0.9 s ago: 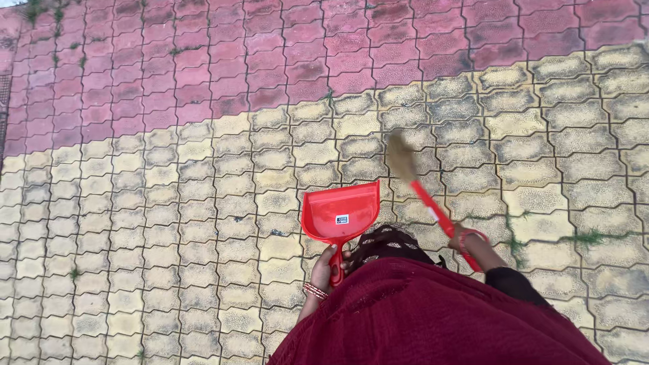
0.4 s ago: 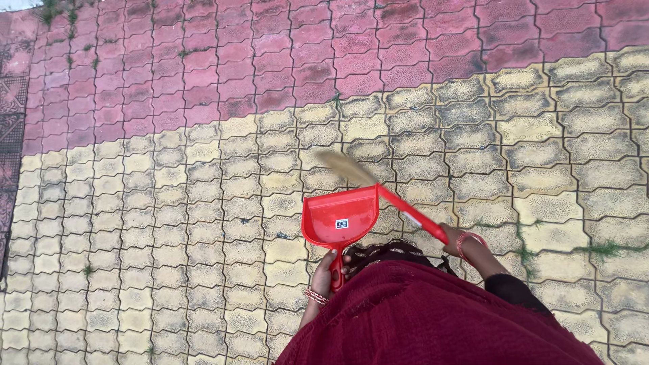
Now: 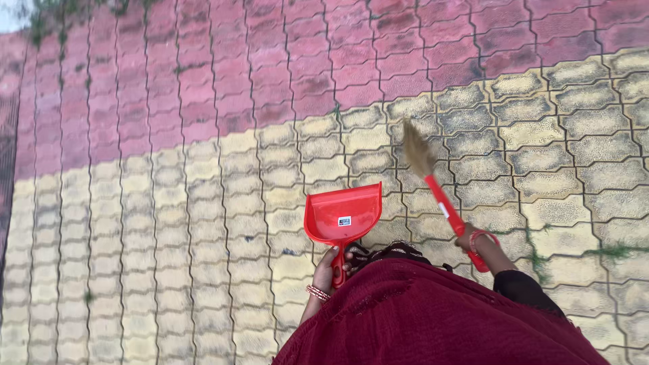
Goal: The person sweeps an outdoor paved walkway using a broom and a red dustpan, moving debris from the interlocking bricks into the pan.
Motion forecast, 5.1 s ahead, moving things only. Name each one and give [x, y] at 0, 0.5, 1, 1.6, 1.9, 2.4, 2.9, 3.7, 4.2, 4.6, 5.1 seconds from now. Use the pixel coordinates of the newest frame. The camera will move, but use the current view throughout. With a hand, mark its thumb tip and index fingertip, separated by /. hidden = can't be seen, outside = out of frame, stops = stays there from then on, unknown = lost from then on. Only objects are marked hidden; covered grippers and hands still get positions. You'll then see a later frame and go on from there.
red plastic dustpan: [344, 217] [310, 178] [302, 168] [307, 116] [306, 105] [298, 90] [281, 55] [257, 34] [254, 2] outside outside
grass broom with red handle: [438, 194] [351, 198] [409, 160] [350, 136] [402, 96] [347, 106] [380, 65] [314, 54] [316, 39] [321, 4] outside
left hand: [335, 247]/[342, 245] [298, 204]/[306, 204] [289, 192]/[298, 195] [296, 142]/[303, 143] [296, 130]/[304, 133] [291, 115]/[299, 116] [270, 78]/[278, 81] [243, 53]/[251, 59] [242, 22]/[251, 27] outside/[267, 4] outside
right hand: [449, 243]/[458, 228] [391, 230]/[390, 210] [402, 199]/[415, 197] [383, 160]/[379, 142] [409, 136]/[418, 126] [386, 123]/[378, 113] [378, 100]/[388, 91] [338, 87]/[341, 75] [340, 60]/[345, 53] [357, 30]/[355, 18] [360, 26]/[366, 19]

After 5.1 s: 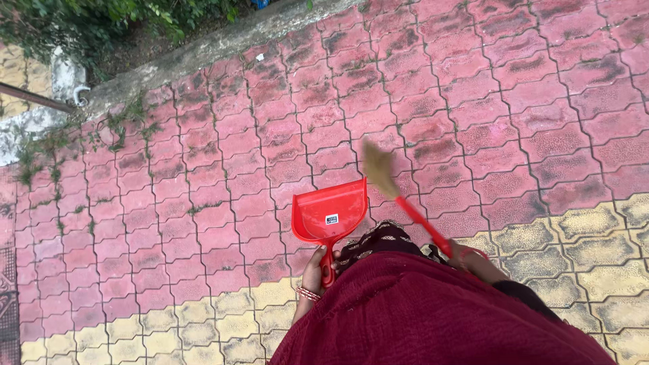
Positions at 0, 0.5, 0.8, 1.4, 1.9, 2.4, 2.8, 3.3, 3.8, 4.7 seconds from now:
red plastic dustpan: [331, 215] [329, 202] [319, 189] [281, 164] [278, 151] [292, 103] [287, 82] [281, 64] [253, 23] [246, 8]
grass broom with red handle: [408, 208] [385, 194] [426, 177] [328, 182] [364, 136] [334, 122] [397, 68] [326, 84] [363, 44] [327, 24]
left hand: [322, 246]/[330, 244] [320, 233]/[329, 233] [307, 217]/[316, 220] [271, 190]/[279, 191] [269, 172]/[280, 182] [281, 126]/[292, 131] [275, 105]/[283, 109] [271, 88]/[280, 91] [239, 44]/[247, 48] [229, 24]/[236, 30]
right hand: [442, 262]/[441, 239] [438, 245]/[429, 220] [426, 221]/[437, 207] [369, 210]/[362, 191] [368, 175]/[379, 165] [367, 142]/[363, 128] [392, 107]/[402, 100] [359, 98]/[355, 89] [349, 83]/[366, 82] [319, 61]/[340, 52]

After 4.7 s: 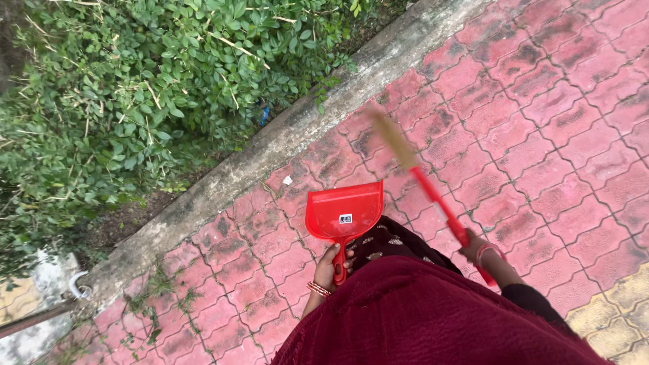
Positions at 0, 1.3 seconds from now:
red plastic dustpan: [345, 215] [365, 105]
grass broom with red handle: [430, 192] [459, 171]
left hand: [336, 244]/[343, 245] [343, 125]/[348, 133]
right hand: [452, 249]/[461, 223] [442, 210]/[452, 205]

